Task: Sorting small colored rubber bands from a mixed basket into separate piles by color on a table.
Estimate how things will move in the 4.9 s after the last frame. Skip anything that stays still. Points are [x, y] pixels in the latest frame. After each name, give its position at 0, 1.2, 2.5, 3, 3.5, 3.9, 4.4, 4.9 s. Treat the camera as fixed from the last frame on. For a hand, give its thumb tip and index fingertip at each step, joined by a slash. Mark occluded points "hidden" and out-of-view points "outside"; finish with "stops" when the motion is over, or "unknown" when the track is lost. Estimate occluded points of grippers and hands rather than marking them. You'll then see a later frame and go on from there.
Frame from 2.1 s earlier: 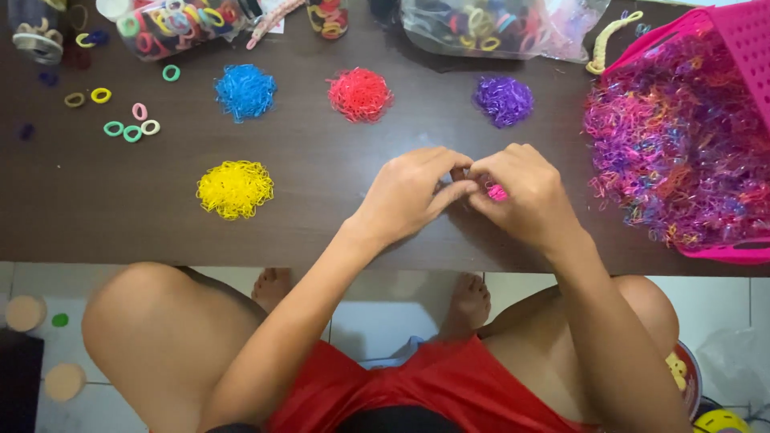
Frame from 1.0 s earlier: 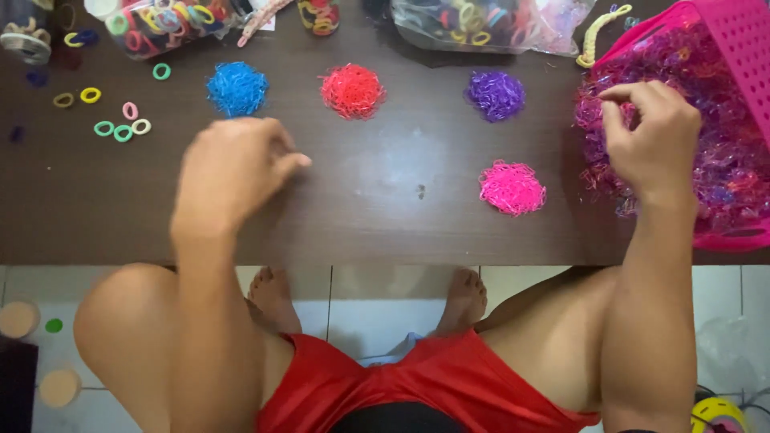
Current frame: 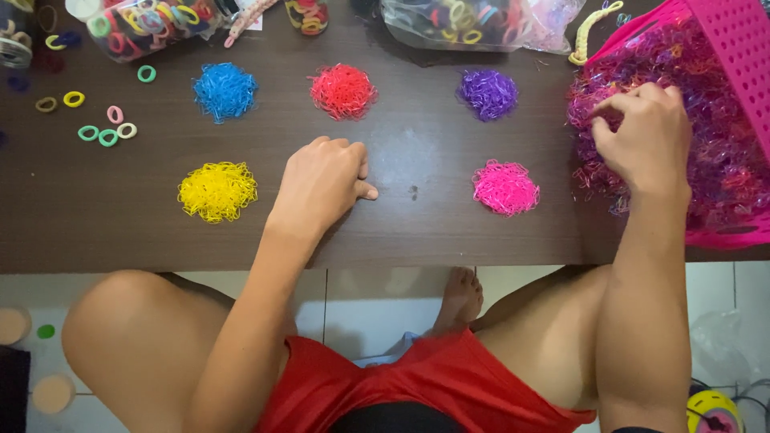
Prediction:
small blue rubber band: hidden hidden [547, 123] [544, 119] [444, 174] [171, 75] hidden hidden
left hand: [374, 193]/[353, 181] [373, 193]/[353, 180] [374, 193]/[353, 180] [373, 191]/[359, 174] [435, 176]/[437, 167] [167, 84]/[164, 82] [185, 74]/[190, 75] [395, 196]/[374, 178]
right hand: [601, 118]/[599, 111] [582, 112]/[591, 105] [555, 125]/[558, 118] [553, 121]/[555, 120] [447, 170]/[452, 166] [467, 159]/[475, 139] [510, 131]/[510, 117] [587, 120]/[581, 113]

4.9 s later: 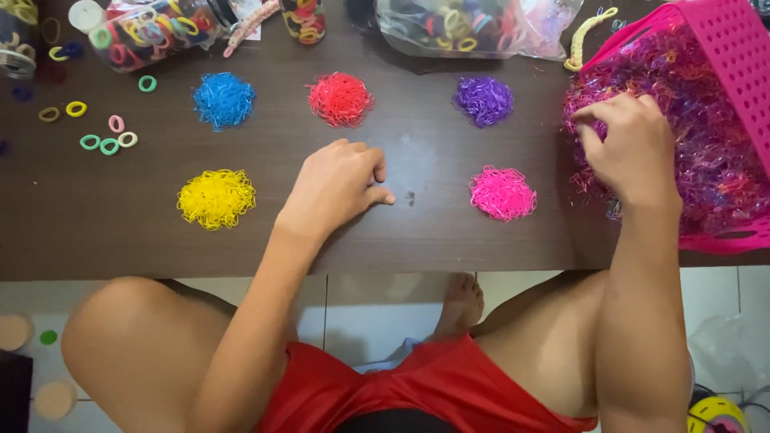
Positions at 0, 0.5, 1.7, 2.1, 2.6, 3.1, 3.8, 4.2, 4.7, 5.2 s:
small blue rubber band: hidden hidden [512, 128] [451, 161] hidden hidden hidden hidden hidden hidden
left hand: [392, 201]/[371, 183] [391, 201]/[373, 181] [387, 203]/[380, 184] [437, 171]/[435, 153] [323, 104]/[327, 96] [210, 99]/[195, 90] [232, 130]/[226, 137] [210, 128]/[199, 137] [221, 117]/[209, 117] [404, 153]/[404, 152]
right hand: [583, 124]/[577, 117] [558, 115]/[557, 115] [518, 128]/[520, 127] [461, 163]/[457, 157] [469, 156]/[473, 138] [473, 155]/[478, 144] [481, 154]/[485, 144] [485, 154]/[491, 144] [501, 142]/[506, 130] [584, 122]/[581, 116]

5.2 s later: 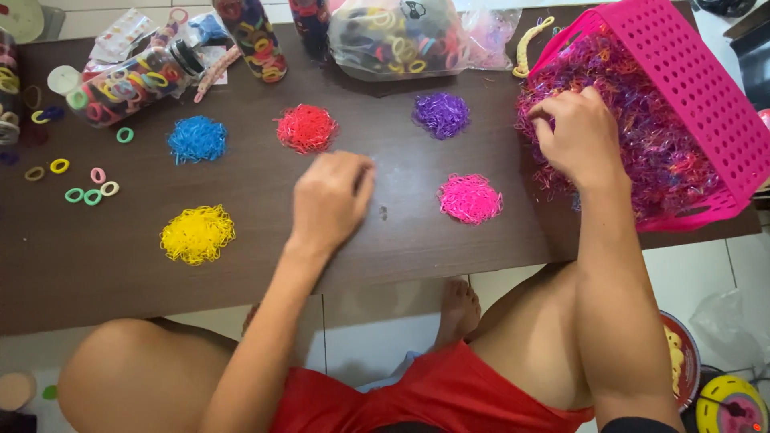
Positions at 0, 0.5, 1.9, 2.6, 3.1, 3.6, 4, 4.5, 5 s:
left hand: [368, 171]/[368, 170] [383, 182]/[379, 182] stops
right hand: [537, 123]/[534, 117] [500, 140]/[507, 132] [546, 93]/[541, 75] [516, 129]/[515, 120] [507, 143]/[508, 137] [526, 134]/[527, 127] [497, 160]/[495, 158] [507, 157]/[488, 155] [519, 145]/[515, 132]

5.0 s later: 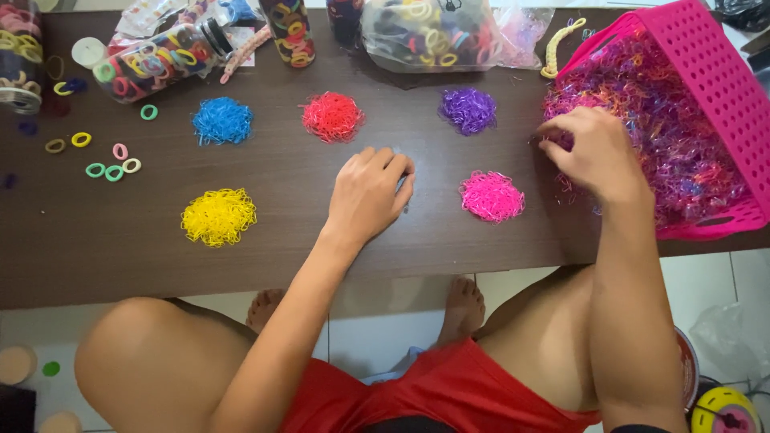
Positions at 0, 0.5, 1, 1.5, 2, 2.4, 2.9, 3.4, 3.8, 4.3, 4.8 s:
small yellow rubber band: hidden hidden hidden hidden hidden hidden hidden hidden [495, 155] [359, 174] [226, 191]
left hand: [405, 171]/[402, 176] [403, 171]/[400, 176] [405, 172]/[401, 175] [405, 171]/[402, 176] [408, 170]/[403, 176] [408, 171]/[404, 175] [409, 172]/[404, 174] [409, 171]/[404, 175] [422, 180]/[419, 165] [382, 174]/[384, 167] [212, 188]/[218, 191]
right hand: [544, 146]/[540, 132] [570, 116]/[570, 123] [584, 122]/[581, 121] [600, 124]/[595, 128] [597, 165]/[592, 169] [583, 176]/[580, 170] [589, 171]/[587, 164] [588, 158]/[589, 154] [505, 164]/[501, 144] [446, 186]/[442, 167] [492, 151]/[490, 134]

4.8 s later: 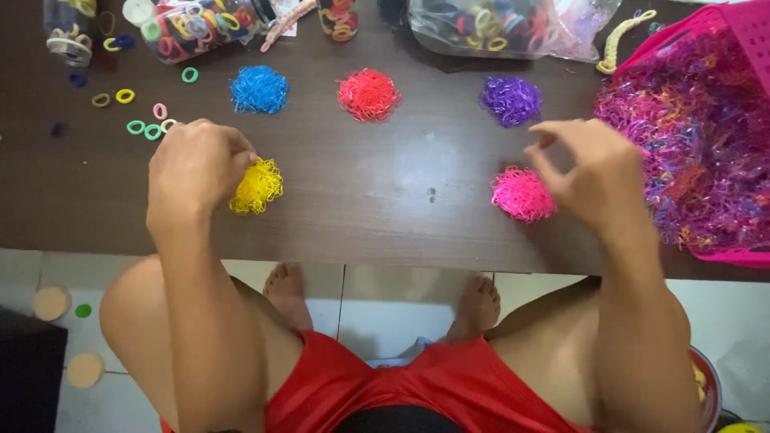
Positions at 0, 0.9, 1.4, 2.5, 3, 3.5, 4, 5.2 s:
small thin rubber band: hidden hidden hidden hidden [591, 155] [514, 166] [479, 177] hidden
left hand: [244, 155]/[249, 159] [377, 190]/[357, 166] [376, 188]/[356, 167] [374, 187]/[355, 165] [375, 187]/[355, 166] [450, 198]/[452, 166] [475, 181]/[478, 175] [391, 159]/[380, 138]
right hand: [533, 145]/[534, 127] [614, 127]/[618, 118] [638, 159]/[625, 152] [622, 176]/[626, 181] [606, 156]/[597, 153] [521, 168]/[520, 166] [484, 177]/[481, 177] [626, 155]/[612, 148]

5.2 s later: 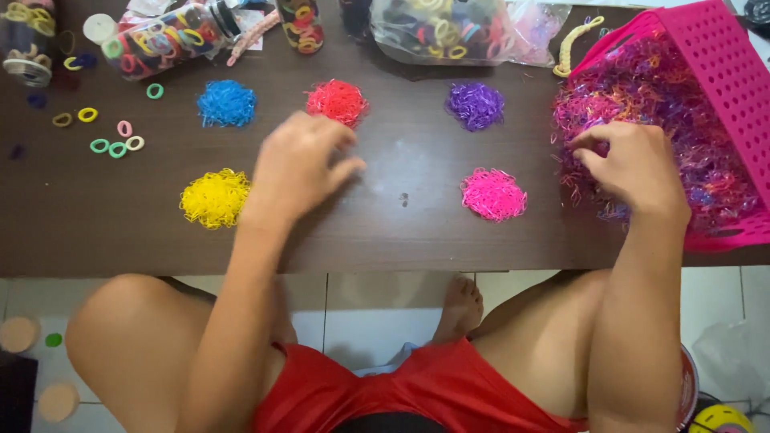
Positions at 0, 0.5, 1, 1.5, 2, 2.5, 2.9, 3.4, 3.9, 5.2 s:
left hand: [361, 165]/[348, 146] [400, 219]/[390, 199] [400, 220]/[392, 198] [400, 220]/[390, 197] [401, 219]/[390, 197] [400, 219]/[391, 197] [400, 218]/[390, 196] [400, 218]/[391, 196] [401, 218]/[390, 196] [327, 116]/[319, 102]
right hand: [584, 152]/[572, 146] [575, 166]/[568, 164] [598, 177]/[587, 170] [589, 198]/[582, 197] [609, 141]/[598, 139] [574, 166]/[570, 166] [592, 156]/[586, 158] [589, 144]/[587, 151] [602, 135]/[600, 136] [480, 153]/[481, 146]

